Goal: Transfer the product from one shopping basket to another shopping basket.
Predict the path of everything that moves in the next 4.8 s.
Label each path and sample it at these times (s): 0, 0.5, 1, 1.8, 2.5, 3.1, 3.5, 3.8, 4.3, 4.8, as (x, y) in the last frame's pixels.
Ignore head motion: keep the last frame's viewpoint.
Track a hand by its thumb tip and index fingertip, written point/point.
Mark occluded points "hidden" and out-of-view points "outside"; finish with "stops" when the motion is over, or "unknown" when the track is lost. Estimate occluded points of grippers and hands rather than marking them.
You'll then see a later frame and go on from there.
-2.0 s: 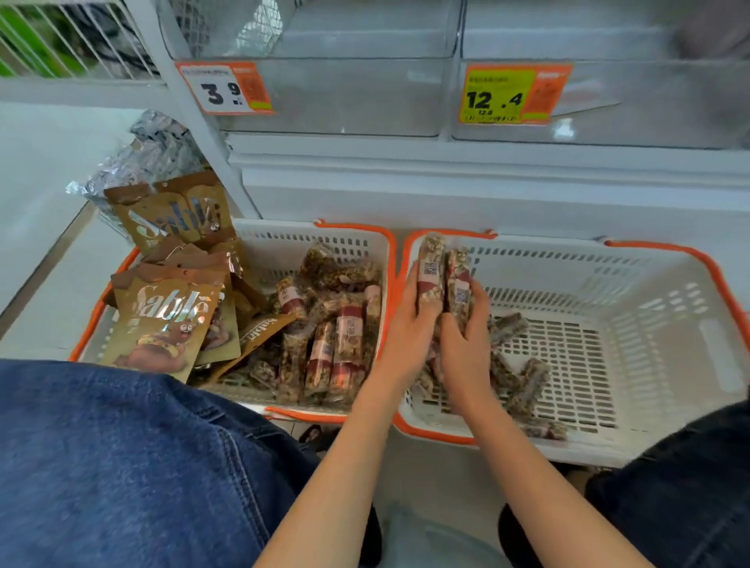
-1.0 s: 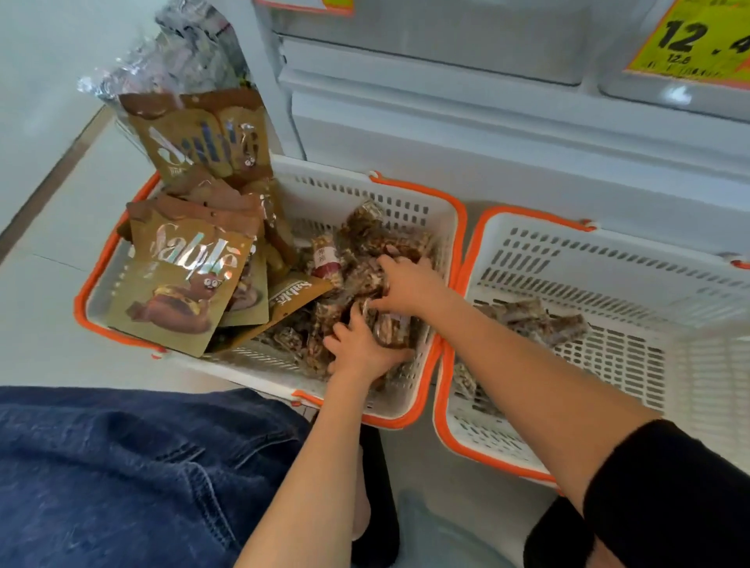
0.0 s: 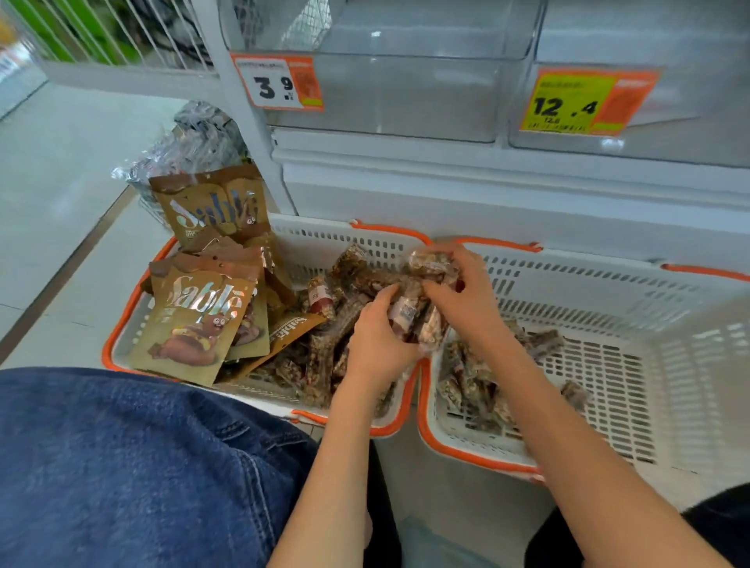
bunch of wrapped nut bars: (420, 300) (524, 384) (486, 378) (486, 378) (486, 378) hidden hidden hidden hidden hidden
bunch of wrapped nut bars: hidden (362, 344) (362, 344) (343, 349) (330, 349) (487, 333) (495, 369) (501, 343) (501, 343) hidden
left hand: (430, 342)/(397, 283) (527, 431)/(512, 362) (375, 335)/(345, 322) (356, 375)/(324, 359) (350, 332)/(339, 325) (521, 347)/(513, 314) (508, 377)/(483, 340) (389, 318)/(386, 310) (363, 335)/(321, 321) (357, 337)/(322, 292)
right hand: (426, 282)/(422, 251) (526, 364)/(527, 342) (425, 307)/(422, 278) (375, 383)/(344, 349) (356, 362)/(328, 310) (507, 371)/(512, 308) (510, 386)/(539, 339) (422, 336)/(427, 301) (391, 306)/(378, 276) (370, 338)/(376, 276)

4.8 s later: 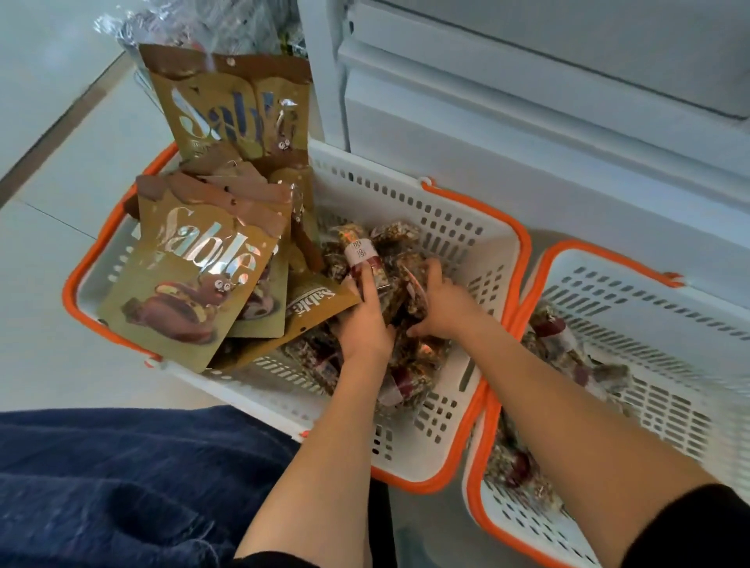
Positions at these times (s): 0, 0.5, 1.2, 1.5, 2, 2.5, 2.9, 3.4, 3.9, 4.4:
bunch of wrapped nut bars: (384, 279) (393, 287) (566, 296) (603, 398) (556, 379) (556, 379) hidden hidden hidden hidden
bunch of wrapped nut bars: hidden hidden (386, 319) (386, 319) (386, 319) (380, 299) (384, 287) (387, 289) (430, 278) (604, 402)
left hand: (389, 325)/(358, 262) (410, 346)/(369, 274) (582, 383)/(542, 274) (647, 501)/(607, 372) (536, 390)/(546, 373) (384, 352)/(339, 297) (384, 325)/(343, 270) (380, 322)/(350, 263) (451, 325)/(382, 269) (634, 484)/(582, 354)
right hand: (406, 334)/(429, 255) (409, 342)/(414, 263) (595, 381)/(688, 297) (637, 472)/(711, 408) (583, 417)/(589, 392) (410, 330)/(402, 266) (395, 308)/(429, 256) (402, 310)/(432, 251) (455, 311)/(492, 261) (633, 466)/(683, 413)

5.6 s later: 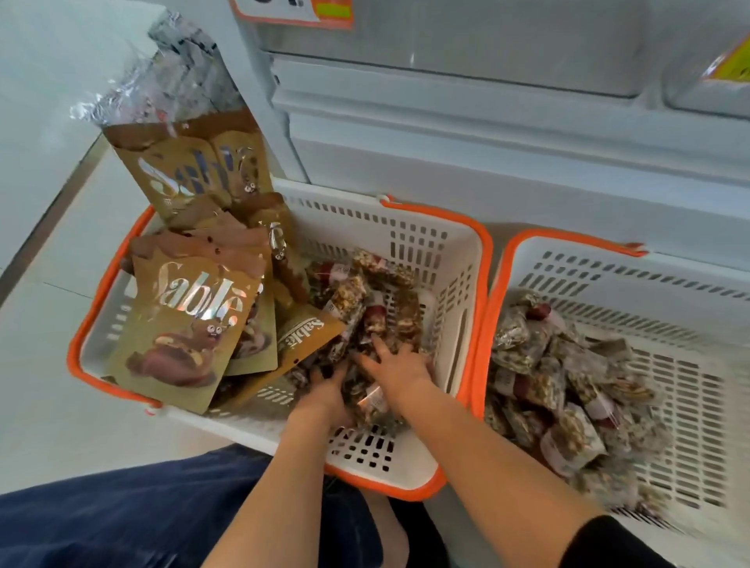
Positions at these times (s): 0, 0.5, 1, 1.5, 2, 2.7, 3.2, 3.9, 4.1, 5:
bunch of wrapped nut bars: (370, 396) (371, 377) (643, 357) (592, 401) hidden hidden hidden hidden hidden hidden
bunch of wrapped nut bars: hidden hidden (369, 365) (377, 333) (604, 394) (584, 382) (584, 382) hidden hidden hidden
bunch of wrapped nut bars: hidden hidden hidden hidden hidden (370, 321) (370, 321) (370, 321) (369, 314) (391, 327)
left hand: (356, 418)/(348, 351) (367, 384)/(346, 348) (378, 395)/(346, 355) (403, 361)/(368, 346) (651, 443)/(630, 369) (486, 400)/(465, 358) (483, 396)/(451, 350) (382, 358)/(345, 326) (379, 343)/(329, 315) (409, 319)/(400, 326)
right hand: (393, 391)/(356, 350) (390, 387)/(362, 320) (568, 388)/(657, 313) (565, 418)/(629, 352) (745, 392)/(709, 347) (631, 435)/(605, 376) (611, 421)/(620, 377) (412, 333)/(415, 304) (426, 333)/(422, 309) (436, 325)/(431, 330)

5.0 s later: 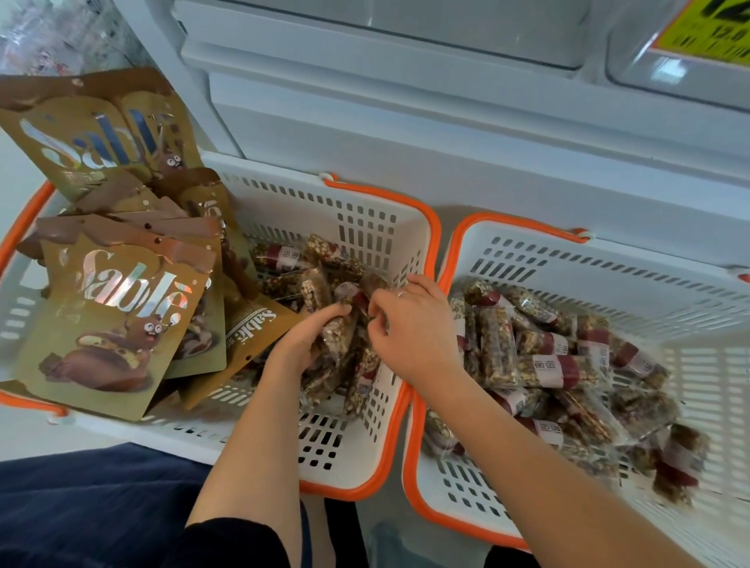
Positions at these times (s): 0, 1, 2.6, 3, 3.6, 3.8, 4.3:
bunch of wrapped nut bars: (337, 316) (571, 360) hidden hidden hidden hidden hidden
bunch of wrapped nut bars: hidden hidden (324, 352) (425, 299) (552, 362) hidden hidden
bunch of wrapped nut bars: hidden hidden hidden (330, 298) (330, 298) (330, 298) (335, 277)
left hand: (358, 308)/(351, 314) (441, 371)/(408, 320) unknown
right hand: (381, 315)/(376, 320) (548, 366)/(615, 327) (356, 358)/(306, 333) (459, 359)/(440, 296) (420, 315)/(387, 272) (357, 319)/(339, 277) (353, 301)/(353, 283)

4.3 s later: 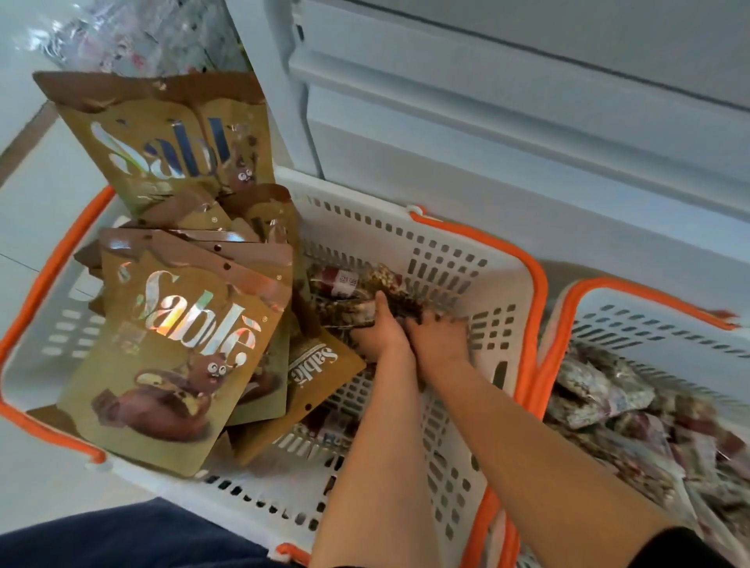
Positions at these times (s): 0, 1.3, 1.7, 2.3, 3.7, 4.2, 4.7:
bunch of wrapped nut bars: (393, 310) (424, 376) (692, 487) (672, 453) hidden hidden hidden
bunch of wrapped nut bars: hidden hidden (454, 437) (429, 331) outside outside hidden
gold Sablé pouch: (305, 377) (305, 377) (305, 377) (305, 377) (305, 377) (327, 371) (329, 373)
left hand: (380, 293)/(361, 326) (481, 427)/(441, 389) outside/(687, 493) (384, 323)/(383, 272) (630, 490)/(606, 449) (341, 488)/(337, 436) (342, 434)/(373, 377)
right hand: (412, 342)/(412, 319) (469, 398)/(453, 371) (719, 549)/outside (447, 398)/(458, 314) (662, 537)/(726, 485) (527, 541)/(532, 479) (384, 354)/(394, 321)

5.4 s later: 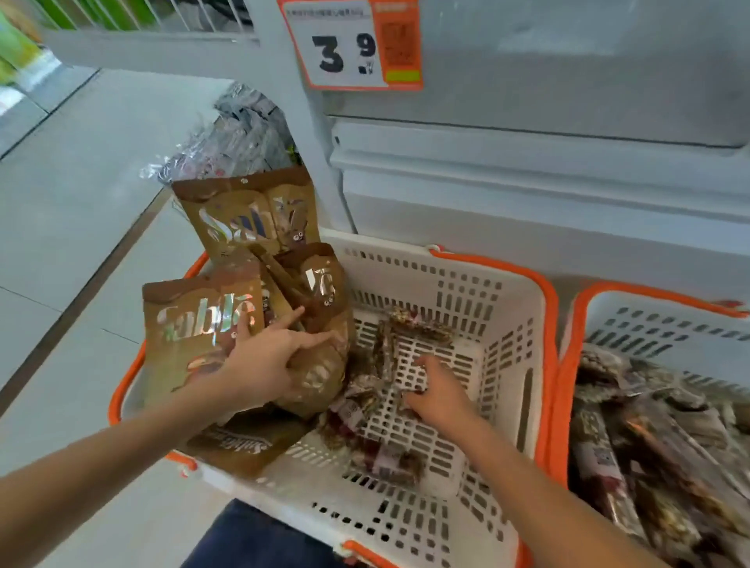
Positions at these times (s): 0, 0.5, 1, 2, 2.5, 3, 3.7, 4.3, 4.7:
bunch of wrapped nut bars: (381, 398) (403, 404) (411, 408) (411, 409) (396, 413) (396, 414) (478, 395) outside (691, 418)
gold Sablé pouch: (202, 334) (184, 341) (177, 339) (177, 337) (181, 340) (184, 342) (191, 354) (209, 362) (221, 358)
gold Sablé pouch: (267, 307) (256, 307) (252, 308) (255, 313) (261, 317) (266, 322) (279, 329) (294, 343) (299, 348)
gold Sablé pouch: (314, 357) (311, 360) (310, 364) (312, 365) (323, 368) (328, 364) (346, 352) (335, 375) (334, 380)
left hand: (301, 366)/(338, 324) (298, 365)/(315, 323) (281, 362)/(312, 325) (276, 357)/(308, 325) (287, 360)/(320, 329) (285, 367)/(324, 331) (294, 354)/(328, 316) (290, 379)/(333, 341) (289, 384)/(333, 346)
right hand: (404, 389)/(414, 357) (358, 405)/(351, 356) (393, 428)/(355, 399) (361, 434)/(356, 389) (382, 451)/(382, 399) (390, 437)/(381, 406) (457, 416)/(478, 381) (740, 445)/outside (663, 437)/(705, 388)

